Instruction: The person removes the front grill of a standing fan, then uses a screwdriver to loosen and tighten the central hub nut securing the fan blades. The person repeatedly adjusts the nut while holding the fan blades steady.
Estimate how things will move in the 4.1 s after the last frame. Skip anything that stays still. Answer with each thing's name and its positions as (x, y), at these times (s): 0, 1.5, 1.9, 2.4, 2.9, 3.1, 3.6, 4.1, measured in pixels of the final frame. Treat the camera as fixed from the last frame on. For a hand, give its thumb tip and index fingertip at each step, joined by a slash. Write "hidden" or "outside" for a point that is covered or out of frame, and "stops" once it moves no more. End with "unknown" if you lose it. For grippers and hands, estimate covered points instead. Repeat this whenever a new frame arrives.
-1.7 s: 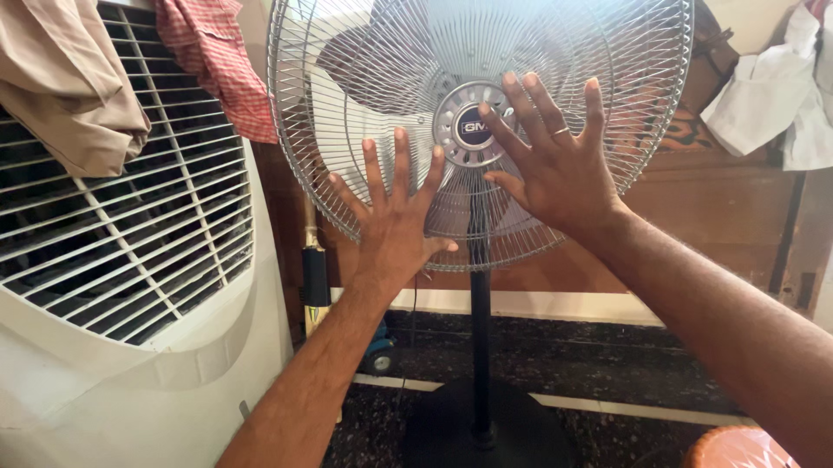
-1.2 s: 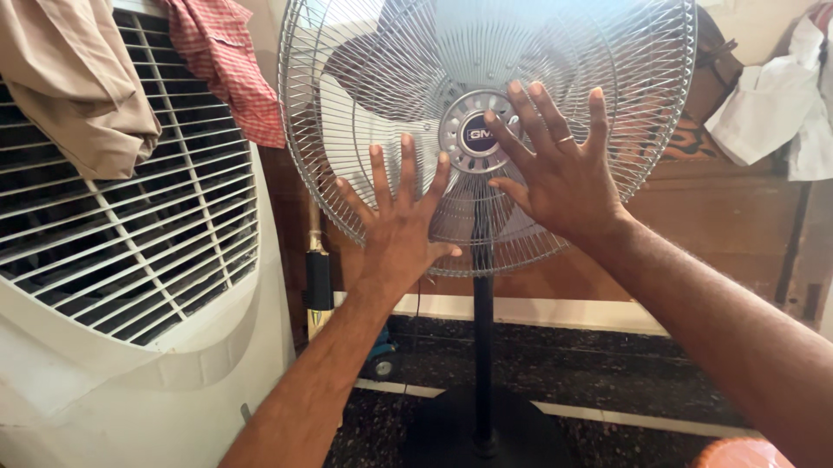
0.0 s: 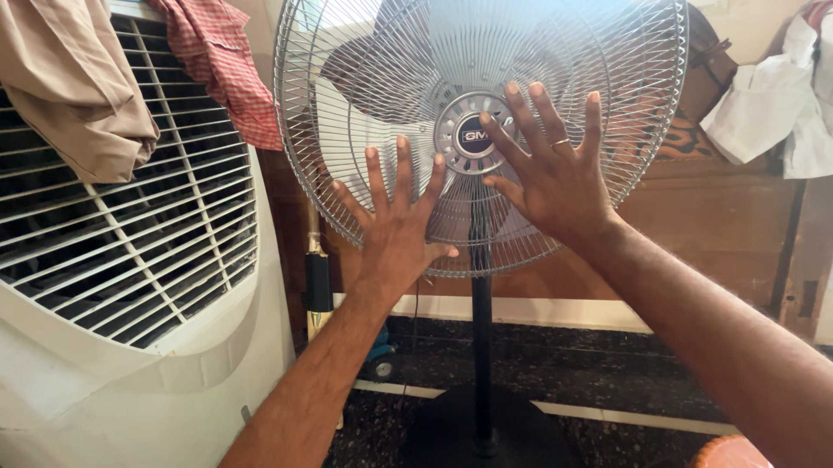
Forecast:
left hand: (458, 259)/(441, 160) (456, 257)/(436, 157) (453, 257)/(428, 163) (451, 251)/(405, 163) (450, 252)/(403, 163) (447, 254)/(405, 162) (452, 244)/(413, 163) (422, 230)/(312, 201)
right hand: (481, 184)/(485, 118) (466, 179)/(474, 112) stops

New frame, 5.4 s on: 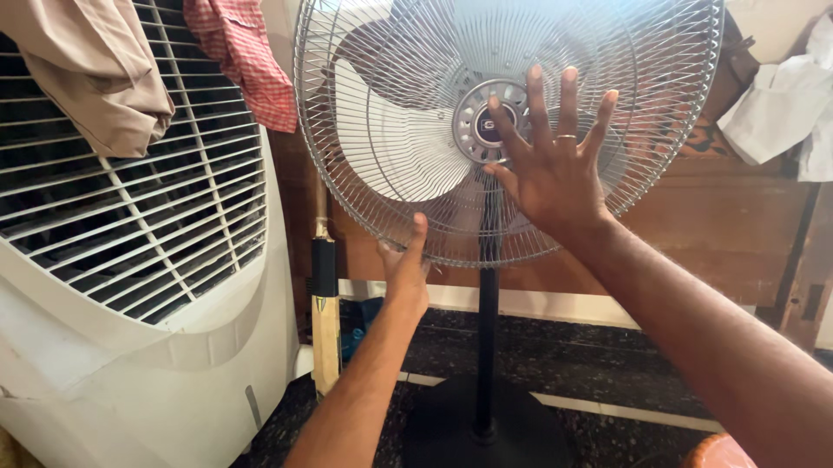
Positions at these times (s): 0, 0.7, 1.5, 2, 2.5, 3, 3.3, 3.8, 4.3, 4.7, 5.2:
round wire front fan grill: (498, 122) (495, 123) (495, 125) (507, 126) (505, 118) (497, 119) (497, 118) (502, 116) (496, 119) (499, 123) (523, 133)
left hand: (423, 222)/(381, 226) (417, 218)/(379, 219) (417, 220)/(394, 221) (423, 221)/(401, 229) (426, 220)/(399, 222) (418, 220)/(394, 219) (419, 218)/(396, 216) (422, 218)/(399, 218) (421, 218)/(406, 221) (423, 223)/(411, 225) (439, 228)/(427, 236)
right hand: (483, 168)/(494, 99) (484, 170)/(492, 107) (485, 174)/(489, 106) (478, 174)/(491, 105) (481, 164)/(489, 94) (479, 168)/(485, 103) (480, 171)/(486, 105) (490, 170)/(486, 103) (488, 172)/(475, 102) (495, 174)/(477, 105) (515, 180)/(504, 112)

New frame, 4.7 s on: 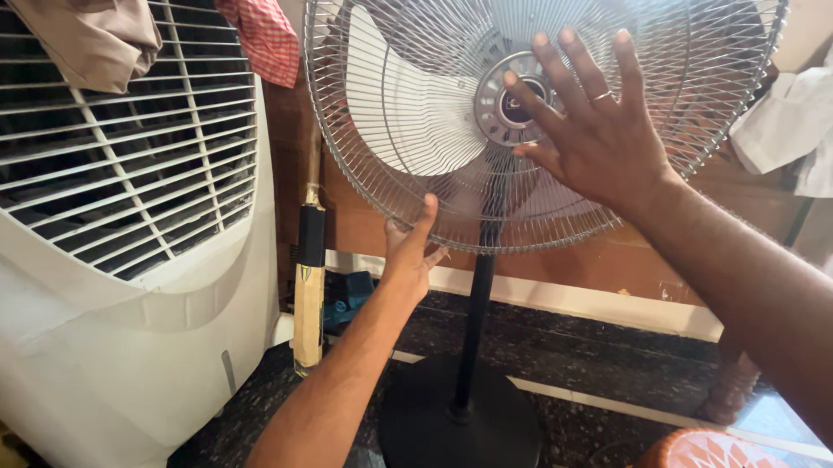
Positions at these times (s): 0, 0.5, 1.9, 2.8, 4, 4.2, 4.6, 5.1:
round wire front fan grill: (526, 101) (548, 115) (539, 127) (539, 114) (529, 121) (533, 138) (562, 142) (633, 144)
left hand: (430, 202)/(412, 203) (445, 209)/(427, 216) (441, 231)/(447, 229) (419, 227)/(439, 235) (376, 242)/(408, 259) (378, 248)/(408, 268) (405, 246)/(431, 274) (438, 244)/(463, 262)
right hand: (516, 157)/(510, 77) (536, 165)/(536, 89) (533, 179)/(534, 104) (523, 169)/(530, 89) (515, 171)/(524, 85) (527, 177)/(537, 90) (569, 178)/(600, 77) (663, 157)/(781, 36)

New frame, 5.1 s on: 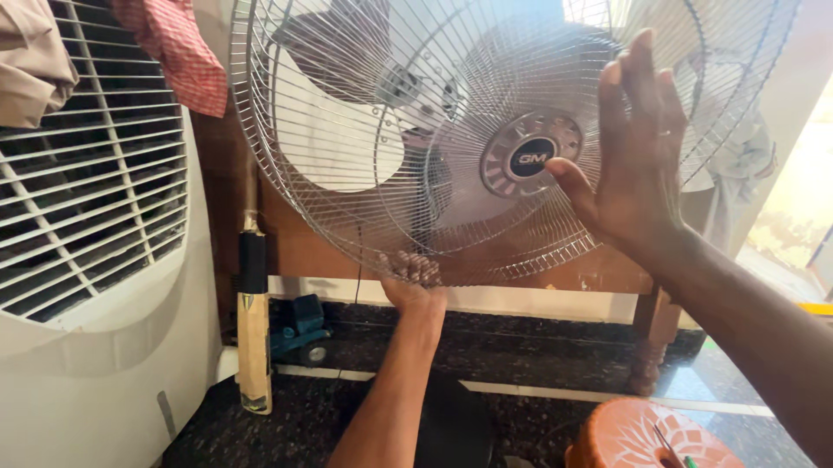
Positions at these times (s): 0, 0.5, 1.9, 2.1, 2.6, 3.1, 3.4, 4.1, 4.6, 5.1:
round wire front fan grill: (531, 155) (606, 155) (751, 234) (749, 250) (741, 300) (713, 301) (712, 331) (716, 311) (688, 347) (674, 380)
blue-handled screwdriver: hidden hidden outside outside outside outside outside outside (694, 453) outside
green-handled screwdriver: hidden hidden (699, 467) (699, 467) (699, 467) (699, 467) (699, 467) (699, 467) (702, 462) outside
left hand: (377, 257)/(402, 272) (428, 243)/(434, 268) (479, 256)/(486, 271) (482, 257)/(487, 273) (486, 267)/(484, 289) (495, 270)/(514, 272) (543, 332)/(549, 341) (589, 400)/(575, 359) (599, 420)/(581, 382) (599, 451)/(573, 415)
right hand: (546, 164)/(612, 67) (623, 166)/(712, 87) outside outside outside outside outside (687, 460)/(695, 445) outside/(675, 464) outside

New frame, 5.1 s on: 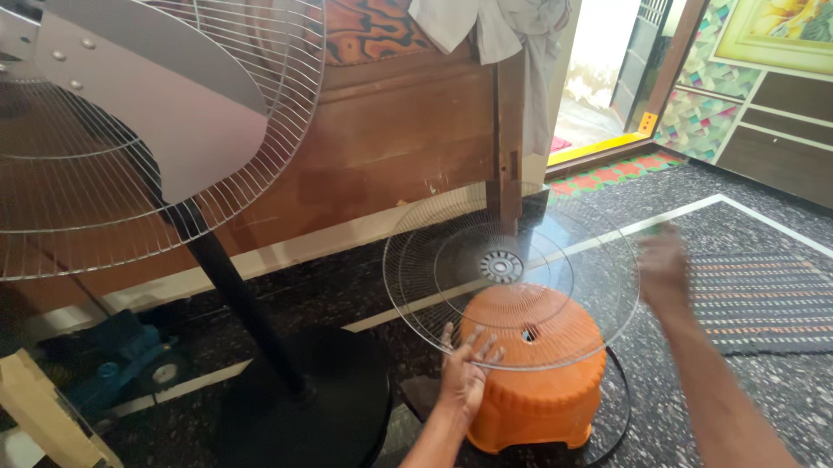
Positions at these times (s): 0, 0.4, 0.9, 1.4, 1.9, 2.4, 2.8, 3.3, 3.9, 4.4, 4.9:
round wire front fan grill: (505, 269) (526, 316) (528, 313) (527, 314) (423, 292) stops
three-blade metal fan rotor: (39, 45) (39, 45) (39, 45) (39, 45) (39, 45) (39, 45) (39, 45) (39, 45) (80, 39) (37, 16) (36, 38)
blue-handled screwdriver: (653, 241) (515, 302) (513, 310) (507, 309) (448, 273) (202, 267) (76, 271) outside outside outside outside
green-handled screwdriver: (659, 230) (584, 279) (523, 319) (521, 320) (513, 328) (500, 342) (482, 361) hidden hidden hidden hidden
left hand: (474, 350)/(450, 325) (491, 395)/(471, 363) (496, 387)/(486, 374) (477, 350)/(427, 351) (446, 319)/(390, 292) (329, 259)/(296, 229) (240, 245)/(214, 212) (248, 299)/(246, 294) (263, 321)/(238, 290) (194, 282)/(190, 255) (13, 87)/outside
right hand: (643, 252)/(645, 234) (529, 315)/(524, 305) (527, 328)/(525, 313) (526, 323)/(533, 315) (478, 278)/(484, 263) (368, 246)/(374, 216) (315, 233)/(324, 203) (196, 209)/(165, 177) (184, 215)/(104, 168) (199, 182)/(135, 111) (237, 155)/(160, 85)

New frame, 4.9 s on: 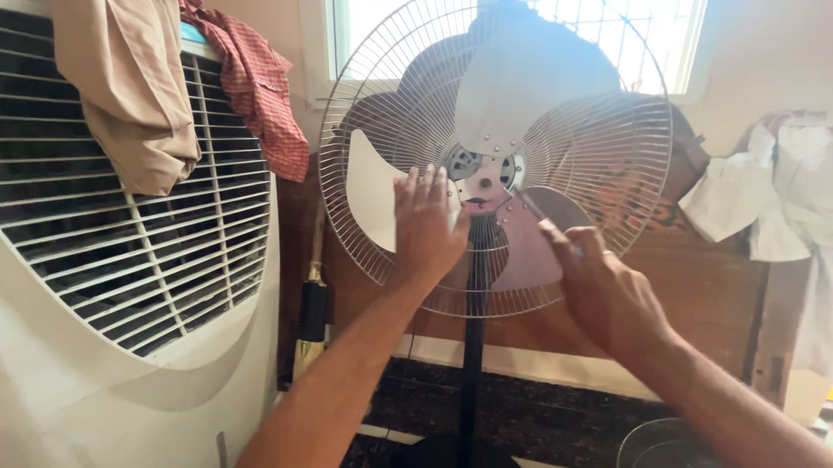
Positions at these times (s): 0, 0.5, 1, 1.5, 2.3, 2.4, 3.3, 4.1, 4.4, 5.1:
blue-handled screwdriver: (547, 225) (570, 201) (545, 195) (530, 187) (524, 180) stops
left hand: (468, 204)/(443, 167) (501, 184)/(483, 144) (493, 181)/(479, 164) (498, 186)/(486, 165) (495, 185)/(485, 164) (493, 185)/(485, 165) (497, 186)/(485, 169) stops
right hand: (573, 271)/(550, 223) (592, 240)/(576, 201) (570, 225)/(550, 189) (556, 221)/(539, 187) (544, 206)/(531, 178) (542, 198)/(535, 181) (548, 206)/(524, 174) (545, 207)/(525, 174) (543, 202)/(529, 176) (543, 204)/(533, 182)

